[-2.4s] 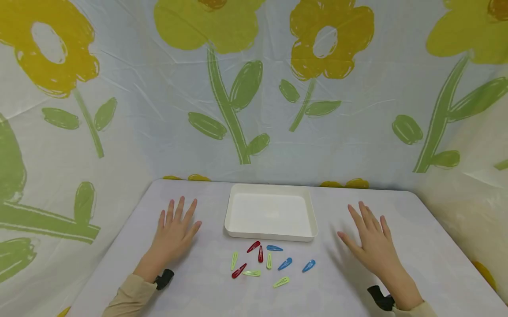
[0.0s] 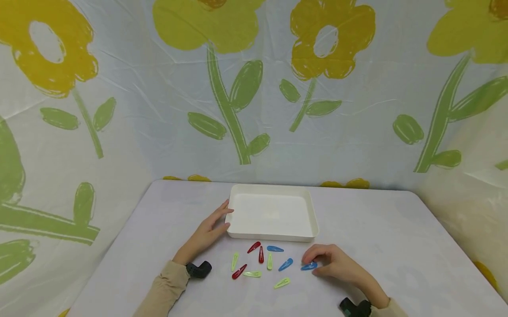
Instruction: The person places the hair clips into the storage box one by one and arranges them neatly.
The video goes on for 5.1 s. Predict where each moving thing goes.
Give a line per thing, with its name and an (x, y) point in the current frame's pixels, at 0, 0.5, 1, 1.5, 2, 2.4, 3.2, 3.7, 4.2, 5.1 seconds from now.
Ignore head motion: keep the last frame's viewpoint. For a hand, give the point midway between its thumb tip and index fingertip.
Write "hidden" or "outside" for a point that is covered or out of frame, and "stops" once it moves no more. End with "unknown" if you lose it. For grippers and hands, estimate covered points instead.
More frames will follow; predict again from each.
right hand: (309, 270) (309, 269) (310, 270) (310, 271) (310, 271) (309, 272) (312, 271) (312, 270) (313, 268) (310, 260)

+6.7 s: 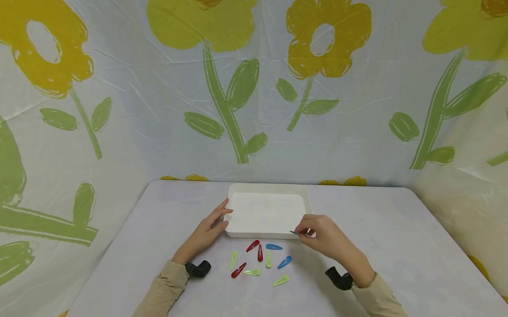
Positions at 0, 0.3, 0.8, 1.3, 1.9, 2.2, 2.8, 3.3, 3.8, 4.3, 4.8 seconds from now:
blue hair clip: (296, 233) (294, 230) (291, 222) (285, 212) (281, 200) (280, 195) (277, 187) (272, 180) (268, 176) (261, 177) (256, 179)
right hand: (299, 237) (298, 234) (295, 227) (289, 215) (284, 203) (283, 198) (280, 189) (274, 181) (270, 175) (263, 176) (258, 179)

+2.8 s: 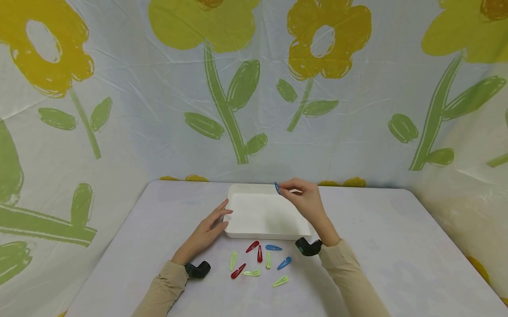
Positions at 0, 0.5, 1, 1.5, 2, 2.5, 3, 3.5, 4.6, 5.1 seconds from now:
blue hair clip: (277, 188) (272, 181) (268, 177) (261, 178) (256, 180) (252, 188) (250, 196) (250, 204) stops
right hand: (280, 189) (274, 182) (270, 176) (263, 176) (258, 180) (253, 187) (251, 194) (252, 202) (250, 205) (250, 206)

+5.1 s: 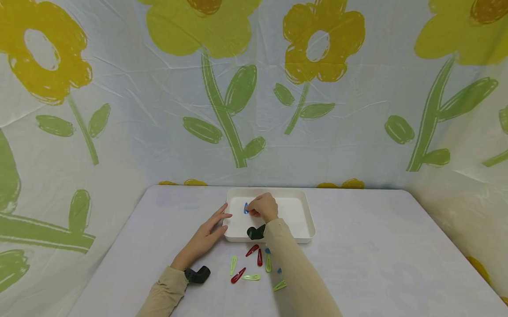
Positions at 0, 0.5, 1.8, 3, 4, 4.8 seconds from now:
right hand: (249, 209) (249, 209) (255, 199) (274, 233) (283, 270) (282, 271)

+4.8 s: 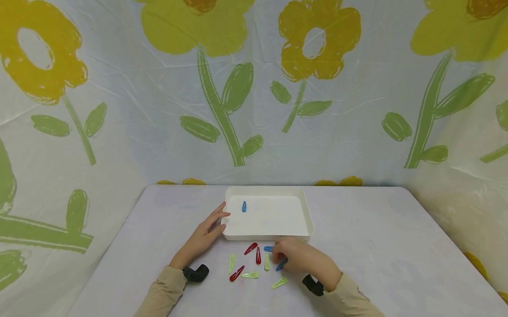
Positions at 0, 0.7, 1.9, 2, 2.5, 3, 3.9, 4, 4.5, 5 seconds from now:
blue hair clip: (282, 264) (281, 265) (279, 266) (279, 266) (278, 265) (277, 265) (275, 263) (274, 261) (272, 257) (270, 251)
right hand: (280, 269) (280, 269) (281, 269) (281, 269) (281, 269) (280, 268) (277, 265) (277, 264) (274, 259) (271, 253)

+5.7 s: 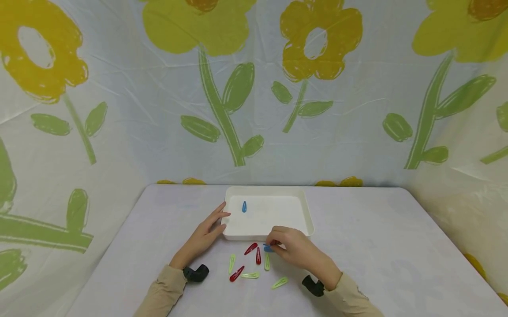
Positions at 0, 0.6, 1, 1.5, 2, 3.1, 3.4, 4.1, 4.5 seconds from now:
blue hair clip: (269, 245) (270, 241) (270, 240) (270, 238) (270, 238) (271, 232) (272, 229) (273, 223) (273, 220)
right hand: (270, 248) (270, 244) (270, 241) (271, 241) (270, 241) (272, 235) (273, 232) (275, 227) (274, 223)

